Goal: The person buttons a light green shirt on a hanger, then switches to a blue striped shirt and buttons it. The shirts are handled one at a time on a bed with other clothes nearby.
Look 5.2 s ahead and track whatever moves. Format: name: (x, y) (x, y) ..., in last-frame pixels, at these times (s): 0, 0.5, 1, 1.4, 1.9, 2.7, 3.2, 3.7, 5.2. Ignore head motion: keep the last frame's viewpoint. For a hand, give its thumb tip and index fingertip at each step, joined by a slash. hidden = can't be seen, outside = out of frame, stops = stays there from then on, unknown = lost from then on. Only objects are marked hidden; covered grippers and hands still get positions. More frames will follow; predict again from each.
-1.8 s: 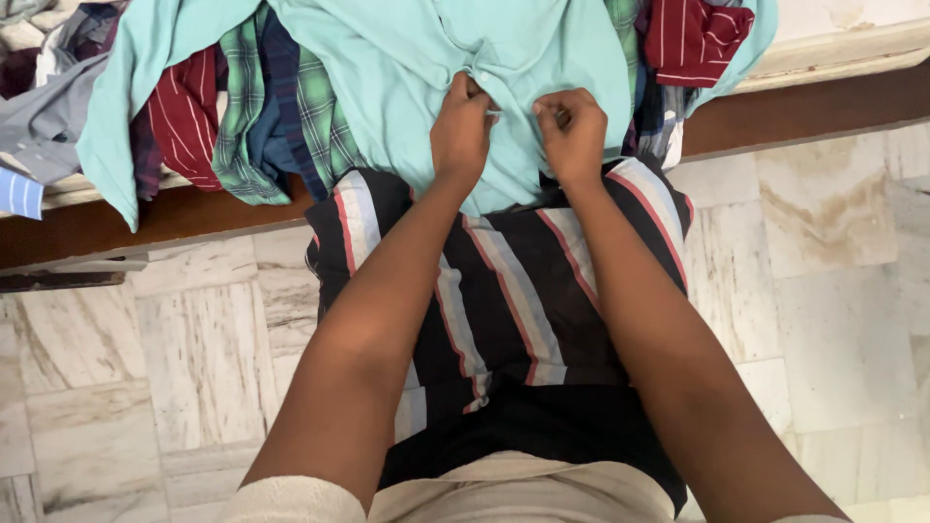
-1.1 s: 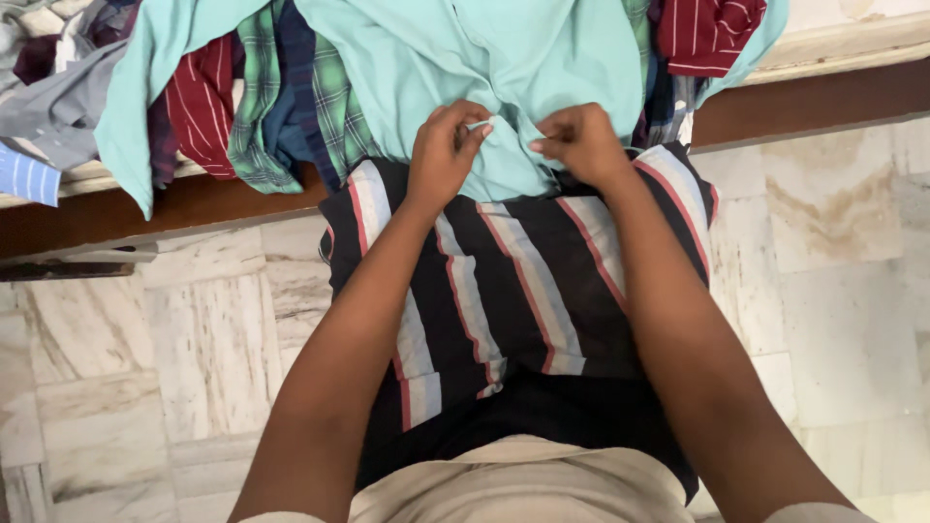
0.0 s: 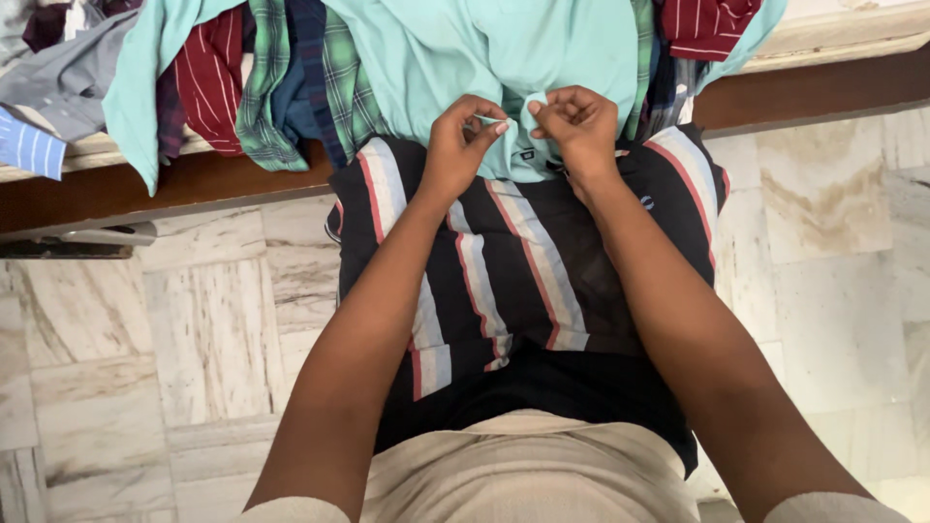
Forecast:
left hand: (506, 127)/(502, 120) (503, 122)/(501, 118) (503, 125)/(502, 117) (503, 119)/(501, 113) (503, 121)/(502, 116) (502, 124)/(499, 121) (498, 118)/(500, 99) (519, 110)/(516, 101) (502, 106)/(506, 110)
right hand: (529, 110)/(537, 108) (507, 117)/(515, 119) (511, 117)/(517, 117) (518, 113)/(520, 112) (512, 119)/(512, 116) (506, 126)/(510, 119) (510, 124)/(516, 114) (530, 110)/(533, 100) (530, 105)/(530, 104)

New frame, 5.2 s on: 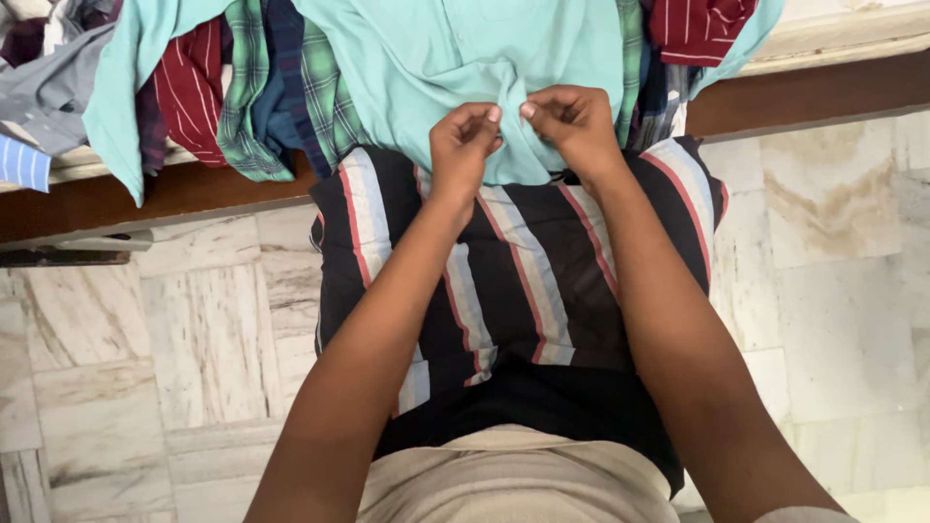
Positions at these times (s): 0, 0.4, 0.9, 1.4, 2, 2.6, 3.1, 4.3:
light green shirt: (472, 65) (469, 66) (466, 61) (465, 60) (464, 60) (468, 60) (470, 62) outside
left hand: (495, 111)/(500, 114) (473, 109)/(491, 109) (480, 136)/(473, 118) (496, 156)/(490, 98) (507, 143)/(490, 140) (493, 133)/(485, 129) (482, 125)/(459, 138) outside
right hand: (523, 110)/(524, 108) (515, 107)/(513, 108) (543, 93)/(544, 86) (515, 136)/(512, 96) (512, 132)/(511, 131) (532, 110)/(528, 118) (552, 91)/(542, 84) outside

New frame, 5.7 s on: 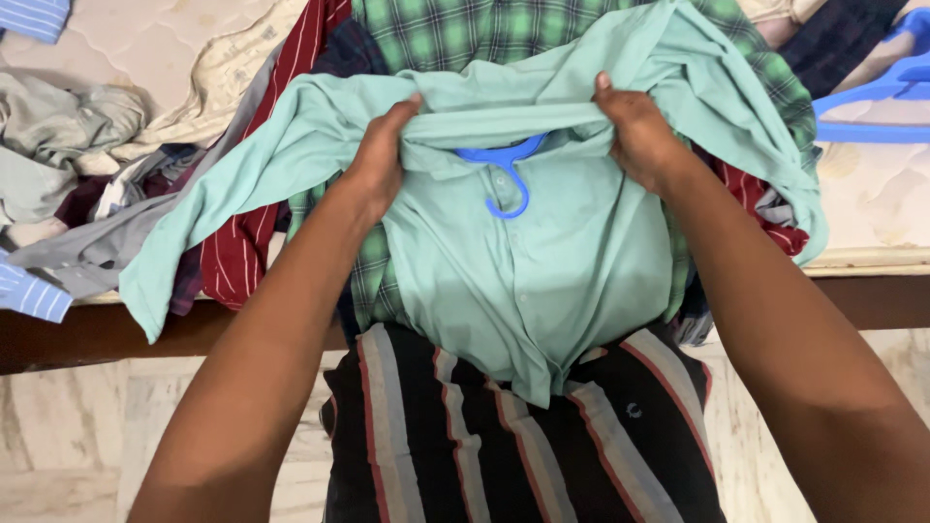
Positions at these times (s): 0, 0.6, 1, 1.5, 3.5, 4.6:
light green shirt: (516, 218) (512, 235) (514, 229) (511, 219) (526, 144) (541, 132)
blue plastic hanger: (501, 157) (504, 206) (507, 197) (502, 168) outside outside
left hand: (419, 110)/(436, 119) (446, 186)/(426, 170) (428, 177)/(433, 162) (441, 149)/(430, 126) outside (121, 170)/(67, 95)
right hand: (601, 78)/(590, 121) (556, 188)/(581, 158) (601, 166)/(606, 158) (525, 168)/(513, 158) outside (477, 253)/(469, 193)

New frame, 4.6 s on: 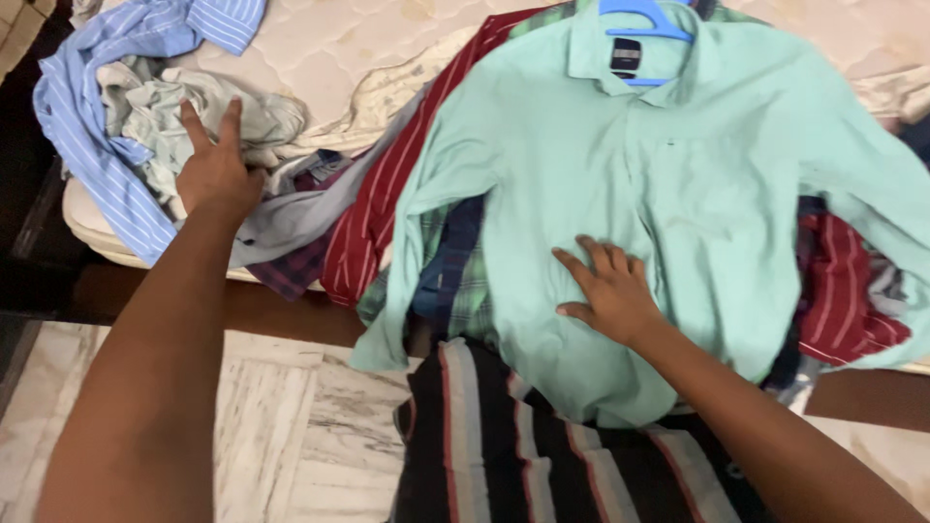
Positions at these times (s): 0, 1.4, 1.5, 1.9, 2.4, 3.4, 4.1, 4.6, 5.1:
blue striped shirt: (87, 102) (96, 96) (74, 153) (369, 282) (393, 212) (435, 261) (754, 427) outside outside
left hand: (257, 180)/(232, 112) (93, 159)/(79, 152) (208, 146)/(197, 134) (707, 522)/(734, 511) (317, 187)/(282, 192) (465, 184)/(461, 164) (468, 156)/(508, 176) (800, 380)/(848, 292) (820, 326)/(840, 316)
right hand: (557, 309)/(560, 249) (572, 303)/(570, 258) (555, 254)/(562, 246) (508, 225)/(471, 226) (585, 316)/(579, 302) (620, 288)/(608, 241) outside (869, 326)/(837, 335) (836, 334)/(884, 302)

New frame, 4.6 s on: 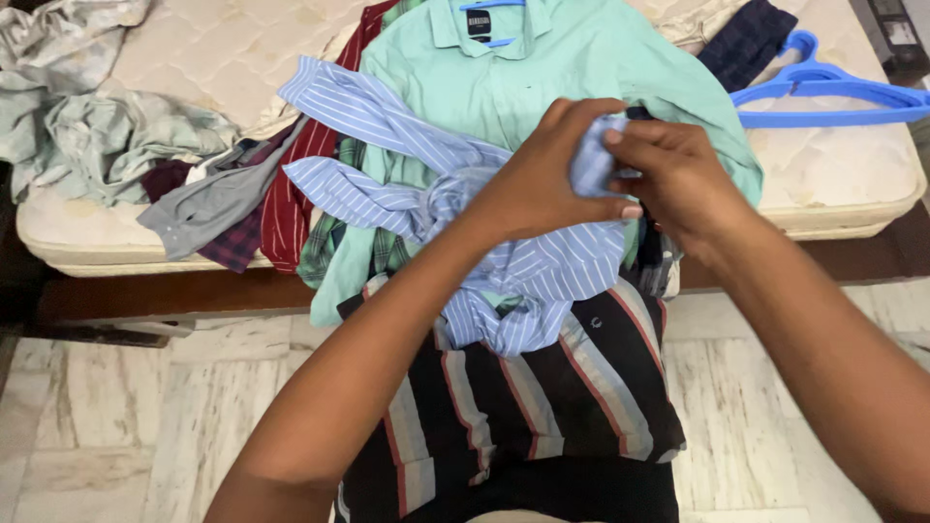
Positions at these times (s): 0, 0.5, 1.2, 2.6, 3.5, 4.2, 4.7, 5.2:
blue striped shirt: (523, 247) (523, 252) (549, 192) (548, 242) (596, 176) (529, 241) (538, 230) (548, 225)
blue plastic hanger: (821, 90) (821, 90) (821, 90) (821, 90) (821, 90) (821, 90) (821, 90) (837, 124)
left hand: (597, 188)/(601, 119) (566, 116)/(571, 104) (338, 16)/(350, 1) (443, 71)/(441, 91) outside (495, 189)/(473, 118) stops
right hand: (614, 134)/(604, 148) (598, 142)/(601, 103) (868, 59)/(864, 67) (639, 144)/(644, 125) (738, 34)/(749, 19) (567, 207)/(587, 153) (593, 184)/(607, 144) (812, 197)/(805, 176)

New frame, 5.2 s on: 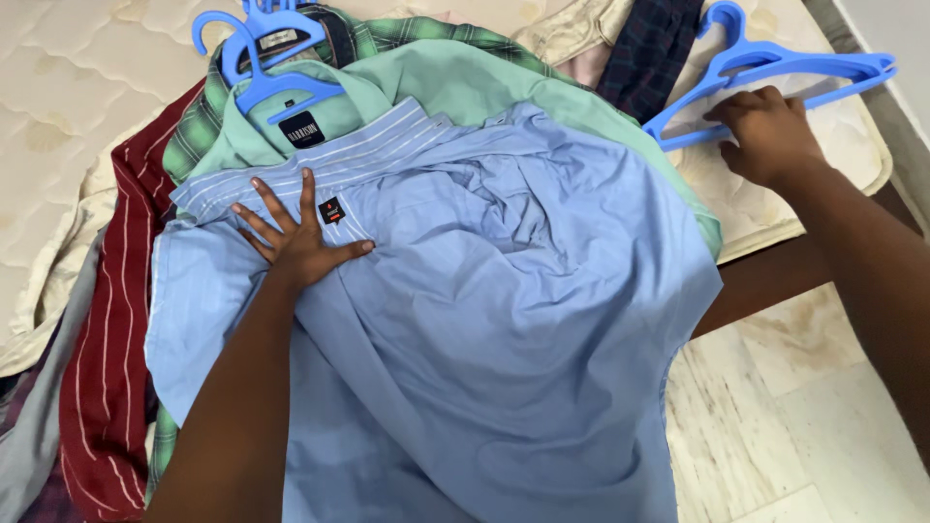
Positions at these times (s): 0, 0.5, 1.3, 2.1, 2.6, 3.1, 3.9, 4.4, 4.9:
blue striped shirt: (458, 320) (458, 320) (458, 320) (458, 320) (458, 320) (459, 337) (528, 318) stops
blue plastic hanger: (759, 80) (769, 72) (397, 186) (341, 218) (412, 180) (392, 192) (411, 207) stops
left hand: (374, 251)/(305, 171) (377, 255)/(309, 174) (372, 264)/(307, 209) (236, 291)/(252, 258) (193, 309)/(134, 315) (145, 316)/(165, 318) (369, 301)/(381, 268) (367, 297)/(381, 260) (356, 282)/(342, 268)
right hand: (729, 144)/(716, 119) (735, 131)/(738, 123) (430, 256)/(413, 241) (457, 177)/(473, 168) (537, 146)/(536, 153) (522, 166)/(519, 178) (496, 144)/(503, 134) (522, 113)/(526, 100) (551, 129)/(568, 130)

